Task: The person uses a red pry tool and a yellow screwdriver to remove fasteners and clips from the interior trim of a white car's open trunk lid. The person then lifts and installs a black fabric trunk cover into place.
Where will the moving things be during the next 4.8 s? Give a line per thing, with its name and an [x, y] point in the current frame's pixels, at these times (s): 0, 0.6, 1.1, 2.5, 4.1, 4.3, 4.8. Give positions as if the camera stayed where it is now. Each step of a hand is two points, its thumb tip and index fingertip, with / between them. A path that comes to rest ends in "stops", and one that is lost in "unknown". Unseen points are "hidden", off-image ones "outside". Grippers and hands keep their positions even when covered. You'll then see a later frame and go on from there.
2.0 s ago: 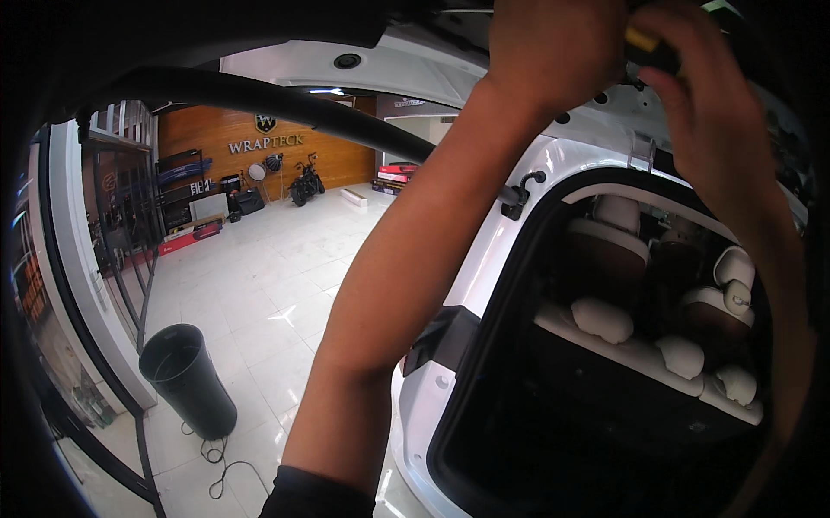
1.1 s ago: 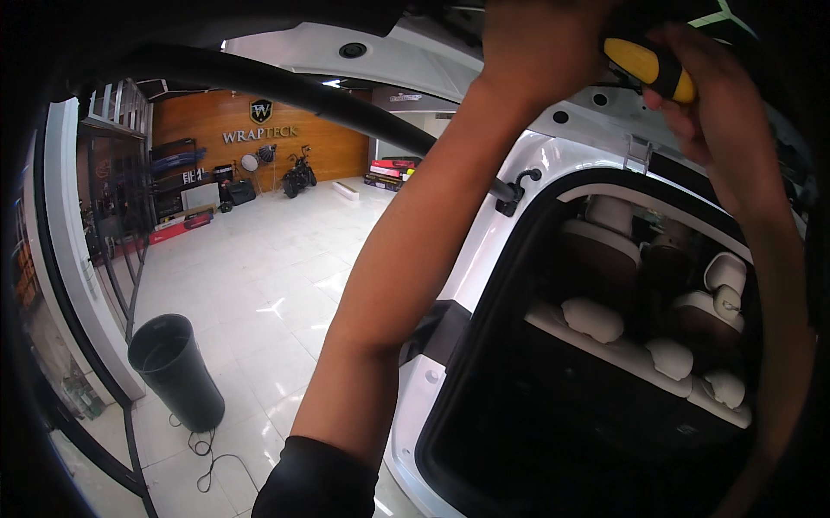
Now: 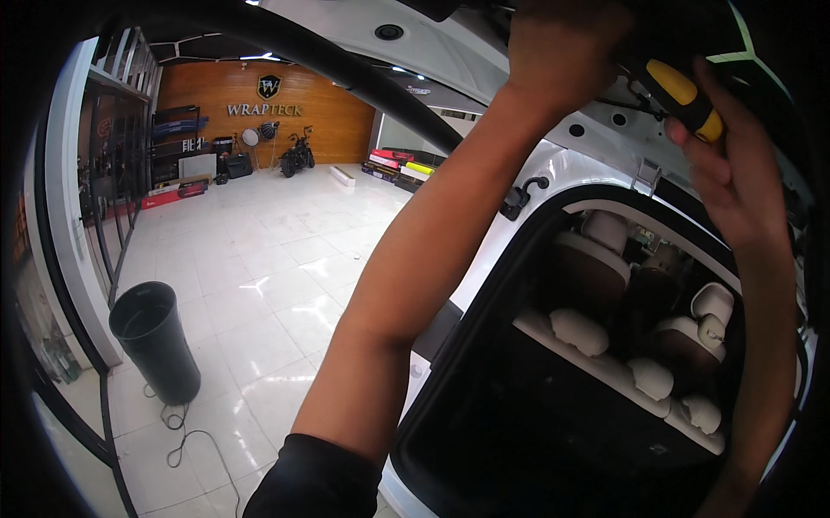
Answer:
yellow and black screwdriver: [669, 89] [677, 78] [675, 81] [633, 72] outside outside outside
left hand: [613, 37]/[622, 27] [640, 40]/[644, 30] [624, 43]/[638, 30] [629, 51]/[628, 28] outside outside outside
right hand: [698, 77]/[672, 72] [693, 79]/[689, 42] [685, 72]/[683, 11] [641, 62]/[647, 47] outside outside outside

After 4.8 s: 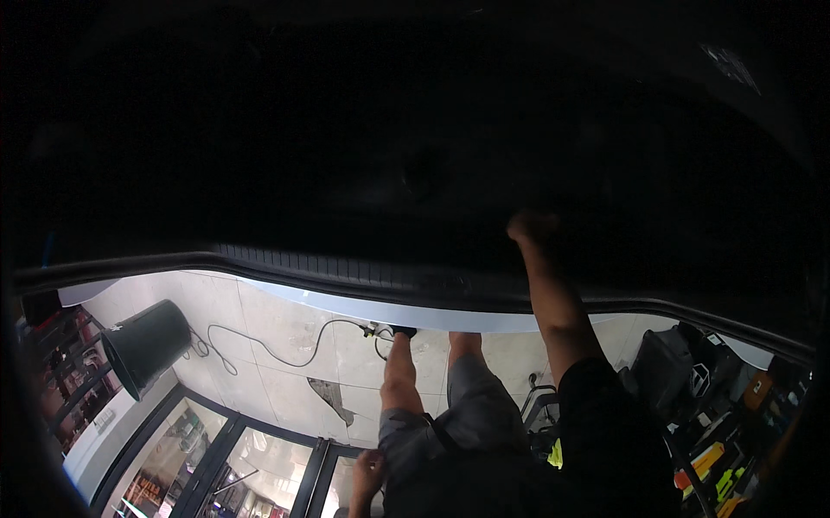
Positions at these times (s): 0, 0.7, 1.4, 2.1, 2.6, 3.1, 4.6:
yellow and black screwdriver: [501, 276] [535, 201] stops
short curved black plastic trim panel: [379, 185] [389, 191] [415, 183] [414, 227] [391, 300] [100, 469] [168, 458]
left hand: [382, 459]/[380, 454] [395, 447]/[396, 442] [388, 420]/[389, 416] [339, 369]/[337, 356] [269, 349]/[295, 306] unknown
right hand: [505, 217]/[513, 207] [430, 215]/[441, 204] [478, 216]/[490, 201] [533, 274]/[540, 243] [598, 416]/[597, 349] [522, 491]/[566, 429] [376, 507]/[350, 435]

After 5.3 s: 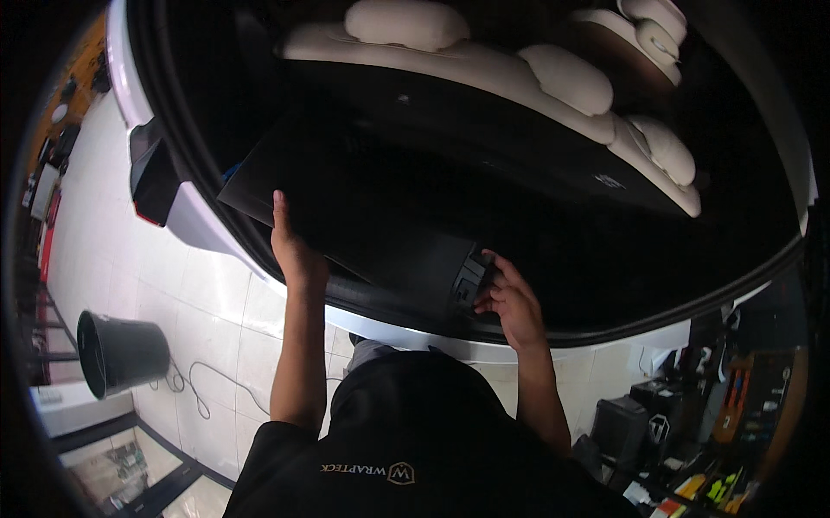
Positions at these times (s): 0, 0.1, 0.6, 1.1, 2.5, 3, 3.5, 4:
short curved black plastic trim panel: [359, 229] [370, 226] [407, 233] [414, 278] hidden hidden hidden hidden
long dark grey trunk cover panel: hidden hidden hidden hidden [500, 253] [637, 298] [701, 293] [649, 276]
left hand: [279, 195]/[298, 191] [305, 194]/[313, 194] [353, 201]/[359, 199] [380, 268]/[382, 278] [352, 267]/[351, 267] [375, 228]/[378, 216] [516, 266]/[521, 238] [554, 265]/[558, 248]
right hand: [496, 289]/[486, 254] [504, 297]/[494, 257] [500, 283]/[499, 267] [472, 276]/[475, 275] [553, 281]/[554, 276] [573, 339]/[587, 329] [678, 369]/[672, 306] [677, 314]/[673, 276]

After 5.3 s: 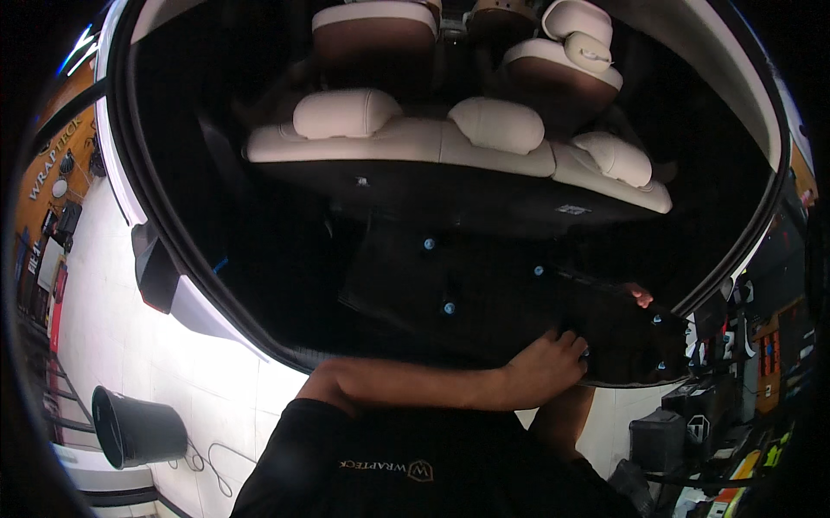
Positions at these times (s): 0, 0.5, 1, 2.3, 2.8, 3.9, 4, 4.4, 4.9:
long dark grey trunk cover panel: [512, 304] [562, 116] outside hidden [728, 124] hidden hidden hidden outside
left hand: [561, 379]/[571, 364] [675, 66]/[650, 63] unknown
right hand: [646, 312]/[634, 285] [664, 235]/[640, 192] [757, 140]/[737, 82] unknown

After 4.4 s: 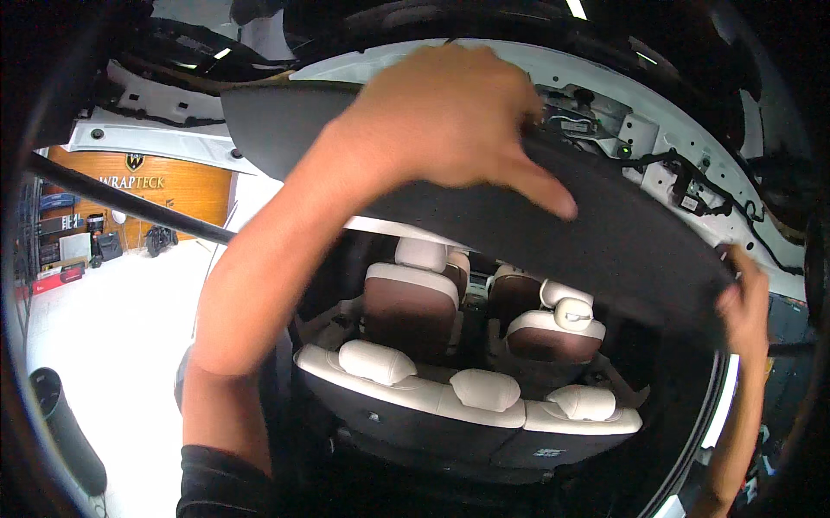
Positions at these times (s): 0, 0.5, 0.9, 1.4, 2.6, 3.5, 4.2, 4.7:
long dark grey trunk cover panel: [506, 201] [516, 274] [635, 367] [511, 265] [549, 145] [547, 119] [519, 104] [525, 107]
left hand: [550, 206]/[497, 130] [602, 386]/[604, 357] [600, 421]/[612, 330] [622, 295]/[615, 246] [673, 117]/[658, 100] [425, 139]/[455, 80] [422, 149]/[465, 116] [417, 147]/[460, 114]
right hand: [720, 282]/[732, 260] [539, 475]/[569, 457] [533, 467]/[534, 450] [648, 352]/[619, 334] [668, 222]/[640, 190] [693, 184]/[674, 168] [674, 189]/[661, 175] [669, 190]/[646, 185]

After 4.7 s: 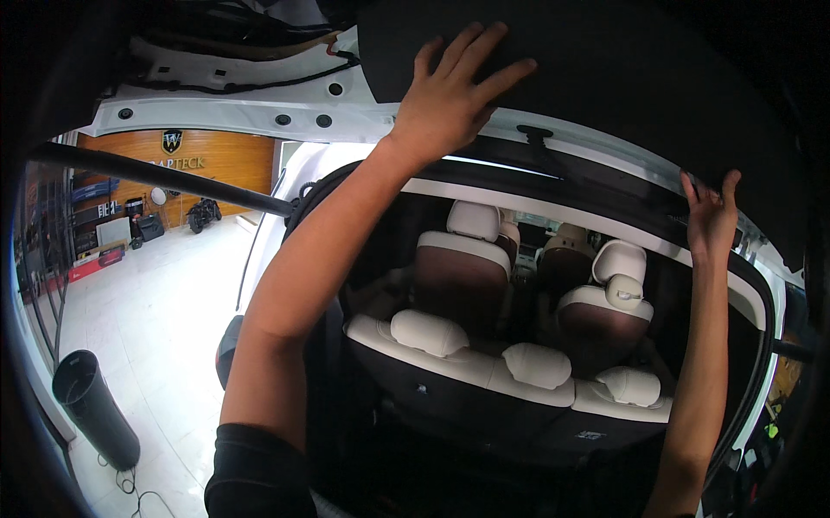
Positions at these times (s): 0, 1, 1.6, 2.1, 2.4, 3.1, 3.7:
short curved black plastic trim panel: hidden hidden outside [395, 503] [376, 507] [342, 332] [252, 107]
long dark grey trunk cover panel: [597, 71] outside [476, 490] [449, 486] hidden hidden hidden
left hand: [486, 107]/[535, 73] outside [376, 501]/[362, 509] [383, 514]/[378, 508] [372, 500]/[367, 495] [272, 383]/[247, 359] [124, 118]/[122, 117]
right hand: [734, 171]/[711, 163] outside [493, 495]/[497, 480] [471, 499]/[475, 489] [465, 514]/[470, 505] [447, 341]/[440, 333] [346, 135]/[356, 140]

